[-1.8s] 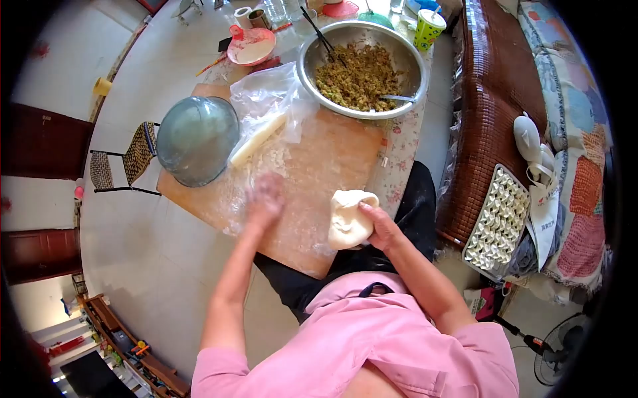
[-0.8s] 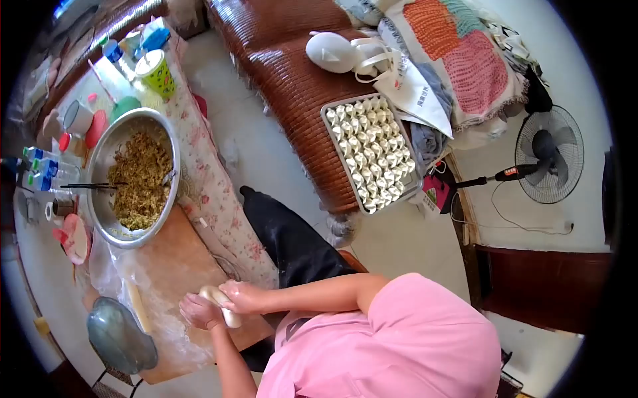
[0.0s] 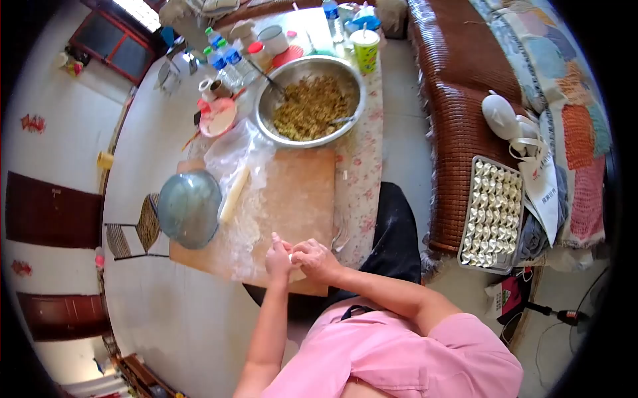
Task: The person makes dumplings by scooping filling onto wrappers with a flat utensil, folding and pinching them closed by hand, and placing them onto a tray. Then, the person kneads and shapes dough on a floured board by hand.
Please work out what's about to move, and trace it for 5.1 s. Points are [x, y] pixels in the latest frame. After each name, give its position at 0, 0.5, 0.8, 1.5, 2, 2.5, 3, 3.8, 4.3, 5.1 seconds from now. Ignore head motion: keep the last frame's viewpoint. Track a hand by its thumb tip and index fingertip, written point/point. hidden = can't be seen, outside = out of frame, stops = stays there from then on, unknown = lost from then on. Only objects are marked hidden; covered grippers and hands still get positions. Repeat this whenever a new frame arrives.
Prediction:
lump of white dough: [294, 262] [304, 250] [302, 255] [300, 259] [292, 268] [301, 255] [300, 258] [299, 248] [297, 246] [305, 251]
left hand: [277, 236]/[288, 249] [285, 222]/[285, 230] [292, 246]/[295, 251] [293, 246]/[295, 253] [272, 227]/[287, 243] [282, 214]/[286, 227] [293, 230]/[293, 234] [287, 214]/[288, 221] [296, 241]/[294, 243] [296, 230]/[295, 233]
right hand: [303, 263]/[300, 258] [309, 243]/[315, 236] [310, 264]/[303, 258] [307, 274]/[299, 263] [301, 259]/[299, 252] [308, 249]/[314, 246] [314, 263]/[319, 254] [312, 244]/[317, 236] [310, 258]/[301, 247] [316, 255]/[314, 237]

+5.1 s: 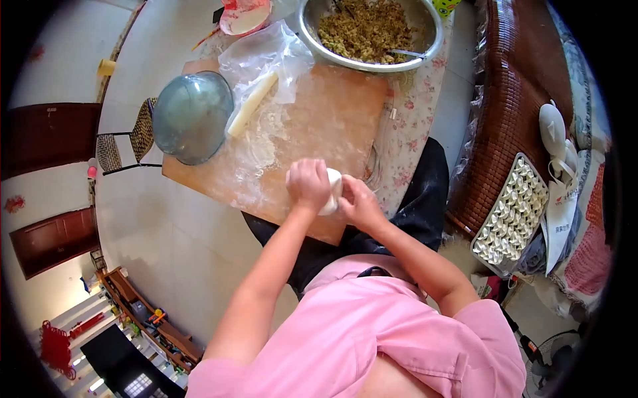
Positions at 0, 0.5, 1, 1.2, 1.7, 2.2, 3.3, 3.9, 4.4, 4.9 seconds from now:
lump of white dough: [328, 192] [321, 195] [322, 172] [316, 188] [319, 168] [317, 175] [307, 169] [315, 175] [311, 178] [307, 180]
left hand: [323, 165]/[319, 167] [310, 168]/[313, 181] [306, 128]/[311, 143] [302, 160]/[312, 175] [305, 128]/[312, 139] [314, 163]/[309, 160] [289, 134]/[314, 150] [306, 144]/[305, 150] [310, 194]/[305, 188] [286, 137]/[302, 148]
right hand: [340, 200]/[342, 178] [322, 204]/[328, 189] [324, 172]/[329, 168] [315, 200]/[321, 180] [324, 173]/[335, 157] [320, 194]/[325, 169] [312, 182]/[321, 155] [315, 184]/[330, 159] [309, 219]/[306, 199] [310, 192]/[321, 163]

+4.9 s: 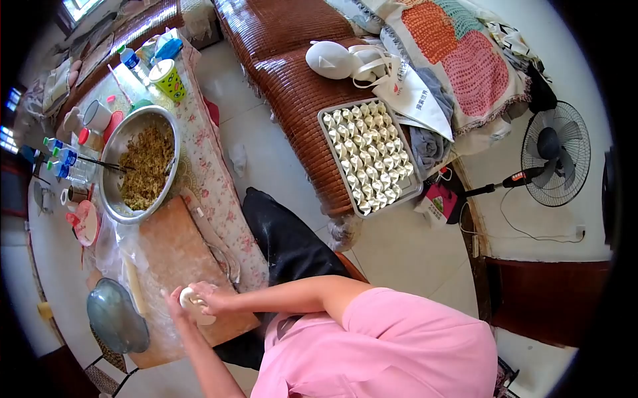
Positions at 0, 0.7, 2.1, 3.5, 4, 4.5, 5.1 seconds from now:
lump of white dough: [196, 304] [193, 301] [201, 302] [214, 327] [199, 301] [210, 310] [212, 320]
left hand: [161, 290]/[179, 287] [166, 291]/[176, 292] [194, 300]/[189, 297] [187, 315]/[201, 313] [167, 287]/[178, 289] [202, 309]/[199, 304] [193, 312]/[200, 309]
right hand: [202, 311]/[191, 288] [196, 305]/[194, 287] [205, 309]/[199, 299] [217, 332]/[201, 325] [201, 305]/[200, 296] [224, 317]/[208, 305] [224, 329]/[211, 314]

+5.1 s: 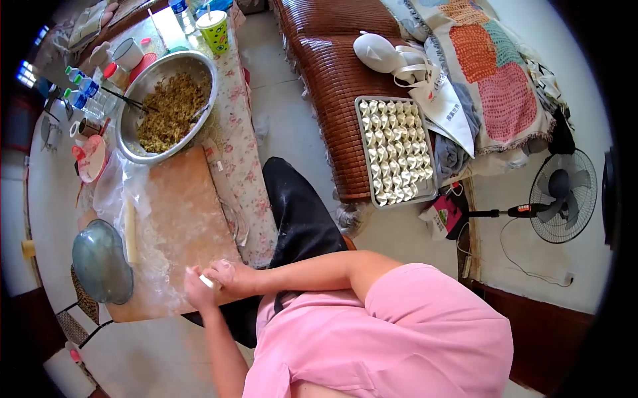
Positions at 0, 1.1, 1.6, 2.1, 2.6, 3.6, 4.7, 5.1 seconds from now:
lump of white dough: [207, 282] [205, 263] [210, 278] [202, 263] [207, 266] [198, 261] [200, 254] [201, 252]
left hand: [189, 269]/[196, 268] [187, 258]/[189, 255] [196, 274]/[196, 273] [166, 241]/[182, 243] [190, 259]/[191, 257] [164, 243]/[176, 245] [191, 267]/[199, 265] [166, 229]/[177, 236]
right hand: [219, 292]/[209, 274] [216, 272]/[207, 252] [219, 288]/[201, 274] [203, 270]/[203, 253] [214, 269]/[207, 252] [203, 269]/[203, 260] [213, 291]/[189, 277] [208, 260]/[205, 245]

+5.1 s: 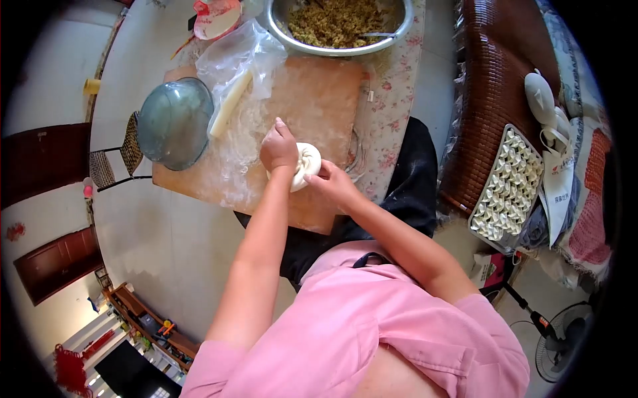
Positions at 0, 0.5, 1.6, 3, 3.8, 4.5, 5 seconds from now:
lump of white dough: [303, 165] [306, 178] [299, 168] [301, 174] [303, 179] [295, 183] [289, 185]
left hand: [280, 123]/[285, 135] [296, 164]/[297, 161] [274, 123]/[286, 137] [289, 140]/[292, 144] [290, 153]/[292, 154] [293, 184]/[293, 176] [271, 146]/[287, 160]
right hand: [307, 178]/[310, 161] [315, 202]/[297, 177] [301, 175]/[302, 158] [311, 182]/[319, 158] [311, 190]/[318, 162] [307, 204]/[300, 179] [293, 193]/[291, 168]

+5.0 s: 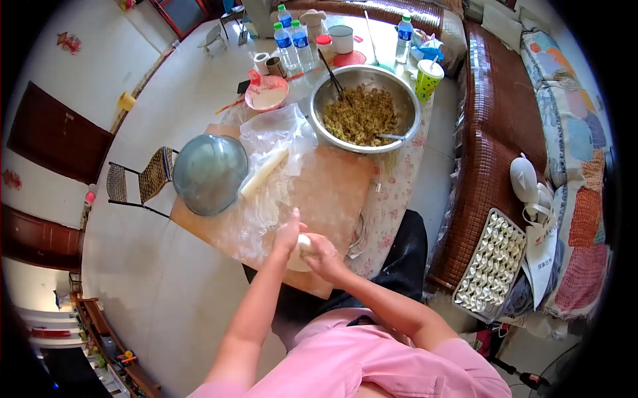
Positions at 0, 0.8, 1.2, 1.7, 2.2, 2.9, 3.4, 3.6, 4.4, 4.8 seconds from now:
lump of white dough: [302, 250] [299, 241] [305, 248] [311, 249] [308, 251] [317, 254] [320, 255] [320, 261] [314, 279] [326, 286]
left hand: [294, 215]/[303, 229] [291, 223]/[291, 225] [305, 258]/[292, 248] [312, 260]/[306, 245] [311, 246]/[304, 241] [310, 251]/[310, 239] [329, 263]/[317, 253] [332, 285]/[330, 276] [325, 285]/[325, 276] [332, 300]/[345, 292]
right hand: [305, 256]/[308, 235] [305, 248]/[305, 243] [308, 260]/[312, 242] [314, 260]/[317, 246] [311, 265]/[314, 251] [329, 254]/[327, 232] [322, 230]/[322, 226] [311, 235]/[321, 235] [300, 259]/[305, 242] [303, 243]/[312, 237]

